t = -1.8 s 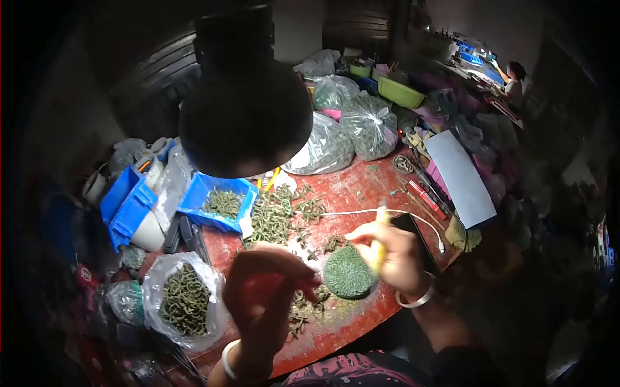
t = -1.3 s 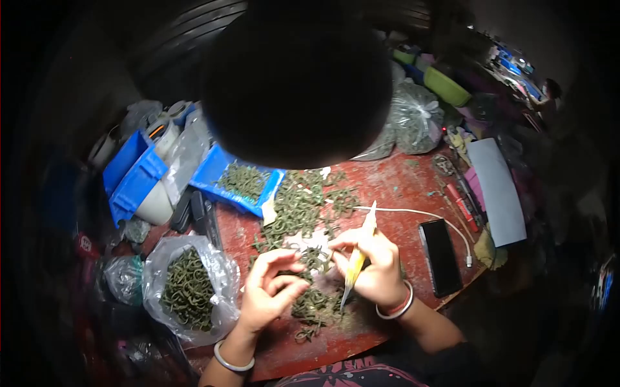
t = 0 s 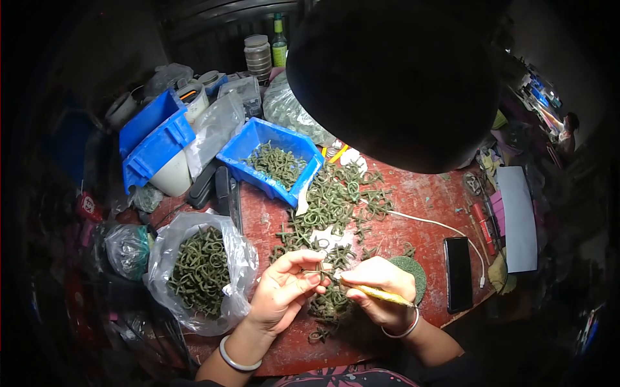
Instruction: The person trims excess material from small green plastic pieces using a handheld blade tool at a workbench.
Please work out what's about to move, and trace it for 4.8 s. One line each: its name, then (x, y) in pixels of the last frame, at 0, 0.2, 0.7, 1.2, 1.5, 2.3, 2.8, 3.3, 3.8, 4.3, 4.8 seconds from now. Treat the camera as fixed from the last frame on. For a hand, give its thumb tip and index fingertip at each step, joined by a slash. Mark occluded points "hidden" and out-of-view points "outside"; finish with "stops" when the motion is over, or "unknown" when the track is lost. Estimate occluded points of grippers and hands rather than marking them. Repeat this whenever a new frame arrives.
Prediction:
yellow-handled blade tool: (378, 293) (387, 283) (386, 294) (383, 290) (384, 286) (369, 300) (377, 291) (375, 293) (387, 284) (381, 286) (400, 264)
left hand: (313, 280)/(316, 256) (314, 281)/(318, 258) (315, 278)/(314, 255) (313, 278)/(314, 256) (311, 281)/(315, 258) (320, 279)/(319, 261) (318, 278)/(320, 268) (322, 279)/(321, 270) (321, 282)/(316, 254) stops
right hand: (348, 289)/(349, 274) (356, 281)/(357, 266) (354, 288)/(356, 275) (349, 284)/(351, 272) (351, 286)/(353, 274) (342, 295)/(340, 276) (348, 285)/(349, 269) (349, 289)/(348, 273) (355, 287)/(353, 269) (354, 288)/(351, 276) (379, 267)/(375, 255)

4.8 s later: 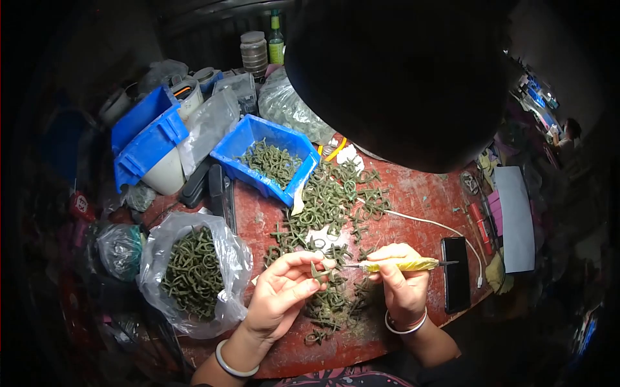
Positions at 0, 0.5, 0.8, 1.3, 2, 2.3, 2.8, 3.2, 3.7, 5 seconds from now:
yellow-handled blade tool: (399, 265) (389, 275) (385, 277) (379, 278) (374, 304) (386, 293) (386, 290) (383, 287) (386, 283) (392, 287)
small green plastic ring piece: (319, 273) (315, 281) (319, 284) (319, 283) (331, 278) (331, 277) (331, 278) (322, 273) (317, 279) (318, 285)
left hand: (315, 285)/(315, 256) (311, 284)/(324, 262) (320, 286)/(329, 264) (322, 284)/(331, 263) (324, 287)/(331, 263) (325, 287)/(330, 262) (329, 290)/(331, 263) (310, 280)/(327, 259) (297, 274)/(327, 263) (308, 277)/(327, 275)
right hand: (378, 268)/(374, 256) (361, 280)/(357, 270) (356, 287)/(351, 276) (357, 283)/(352, 273) (346, 283)/(346, 275) (357, 295)/(356, 279) (355, 289)/(357, 278) (356, 287)/(355, 273) (352, 286)/(353, 269) (356, 287)/(356, 279)

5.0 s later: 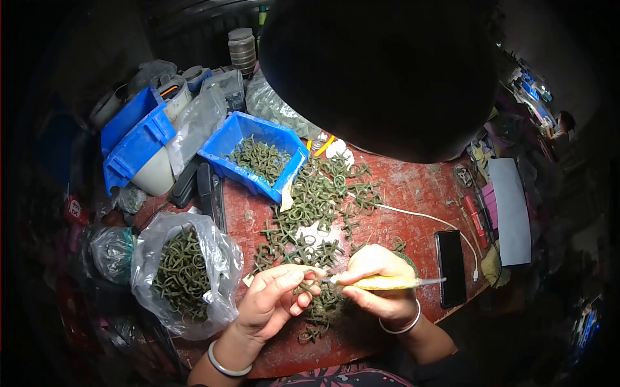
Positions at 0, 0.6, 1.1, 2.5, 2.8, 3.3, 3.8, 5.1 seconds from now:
yellow-handled blade tool: (384, 283) (381, 283) (376, 277) (388, 269) (383, 280) (379, 289) (381, 289) (378, 282)
left hand: (296, 275)/(316, 273) (292, 273)/(314, 277) (302, 277)/(315, 271) (262, 335)/(275, 324) (298, 270)/(323, 266) (292, 270)/(317, 268) (289, 268)/(316, 269) (291, 273)/(315, 266)
right hand: (346, 285)/(346, 276) (345, 287)/(345, 278) (344, 286)/(342, 274) (371, 303)/(371, 298) (356, 284)/(358, 263) (340, 295)/(341, 281) (341, 296)/(342, 282) (347, 291)/(340, 281)

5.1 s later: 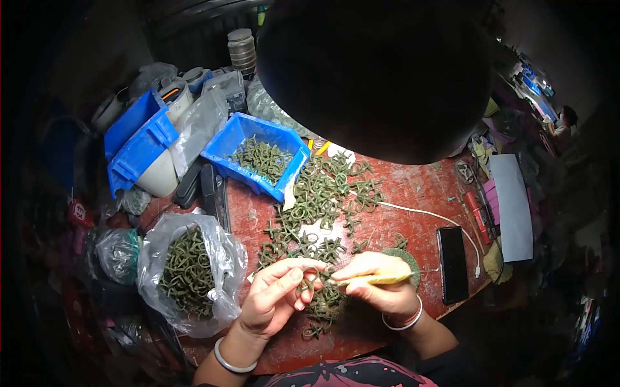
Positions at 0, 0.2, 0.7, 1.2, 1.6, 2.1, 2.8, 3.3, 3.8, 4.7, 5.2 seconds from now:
yellow-handled blade tool: (379, 279) (392, 255) (382, 283) (375, 298) (374, 302) (374, 299) (382, 283) (380, 287) (384, 284) (398, 258) (392, 282)
small green plastic ring piece: (312, 280) (314, 273) (308, 271) (307, 275) (305, 276) (308, 276) (314, 271) (316, 272) (312, 274) (321, 276) (327, 290)
left hand: (294, 271)/(317, 263) (300, 274)/(316, 258) (302, 280)/(310, 256) (302, 283)/(312, 257) (300, 285)/(308, 258) (303, 286)/(310, 259) (307, 282)/(312, 256) (309, 282)/(314, 257) (295, 275)/(315, 258) (315, 287)/(319, 257) (317, 294)/(322, 270)
right hand: (349, 288)/(342, 278) (379, 260)/(368, 247) (347, 287)/(345, 270) (339, 303)/(339, 286) (334, 304)/(336, 287) (337, 295)/(340, 278) (349, 286)/(348, 271) (342, 287)/(343, 273) (349, 280)/(351, 266) (365, 259)/(357, 252) (350, 273)/(348, 270)

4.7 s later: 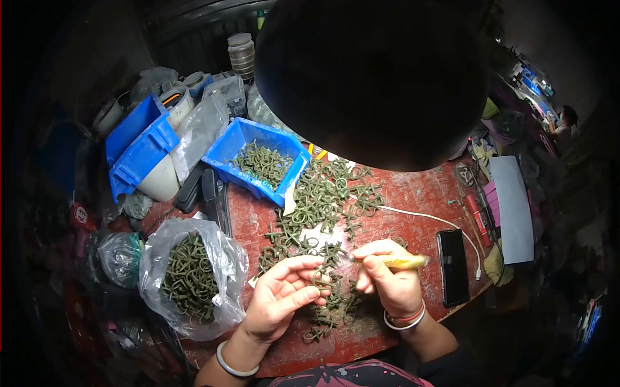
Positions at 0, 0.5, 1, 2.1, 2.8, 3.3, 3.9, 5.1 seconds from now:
yellow-handled blade tool: (397, 262) (391, 285) (390, 276) (391, 273) (383, 296) (392, 282) (370, 300) (380, 292)
small green plastic ring piece: (321, 281) (327, 294) (315, 286) (316, 283) (309, 277) (316, 278) (324, 283) (318, 279)
left hand: (314, 291)/(319, 262) (317, 298)/(322, 274) (299, 284)/(320, 271) (301, 287)/(317, 268) (296, 284)/(312, 266) (310, 289)/(314, 260) (325, 301)/(325, 268) (319, 294)/(319, 265)
right hand: (364, 263)/(356, 256) (350, 277)/(348, 274) (368, 272)/(360, 264) (362, 283)/(351, 275) (340, 298)/(340, 285) (356, 273)/(356, 258) (337, 286)/(338, 278) (337, 297)/(341, 284)

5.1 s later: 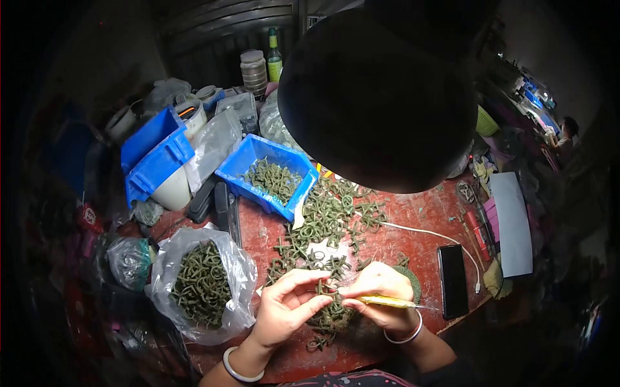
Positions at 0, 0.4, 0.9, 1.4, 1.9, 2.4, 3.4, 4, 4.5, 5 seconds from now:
yellow-handled blade tool: (382, 301) (387, 305) (385, 301) (384, 306) (379, 312) (384, 295) (384, 300) (385, 294) (401, 271) (372, 285)
small green plastic ring piece: hidden hidden hidden hidden hidden hidden hidden hidden (326, 290) (322, 274)
left hand: (324, 302)/(326, 275) (327, 303)/(327, 276) (332, 310)/(333, 281) (315, 297)/(310, 272) (316, 298)/(324, 275) (303, 287)/(321, 273) (323, 297)/(321, 273) (333, 312)/(333, 311) (313, 286)/(317, 292) (310, 282)/(311, 272)
right hand: (342, 305)/(346, 293) (346, 298)/(353, 286) (344, 313)/(346, 299) (348, 304)/(349, 286) (345, 309)/(342, 291) (350, 295)/(350, 282) (358, 302)/(353, 280) (360, 295)/(349, 297) (379, 260)/(369, 251) (356, 271)/(355, 252)

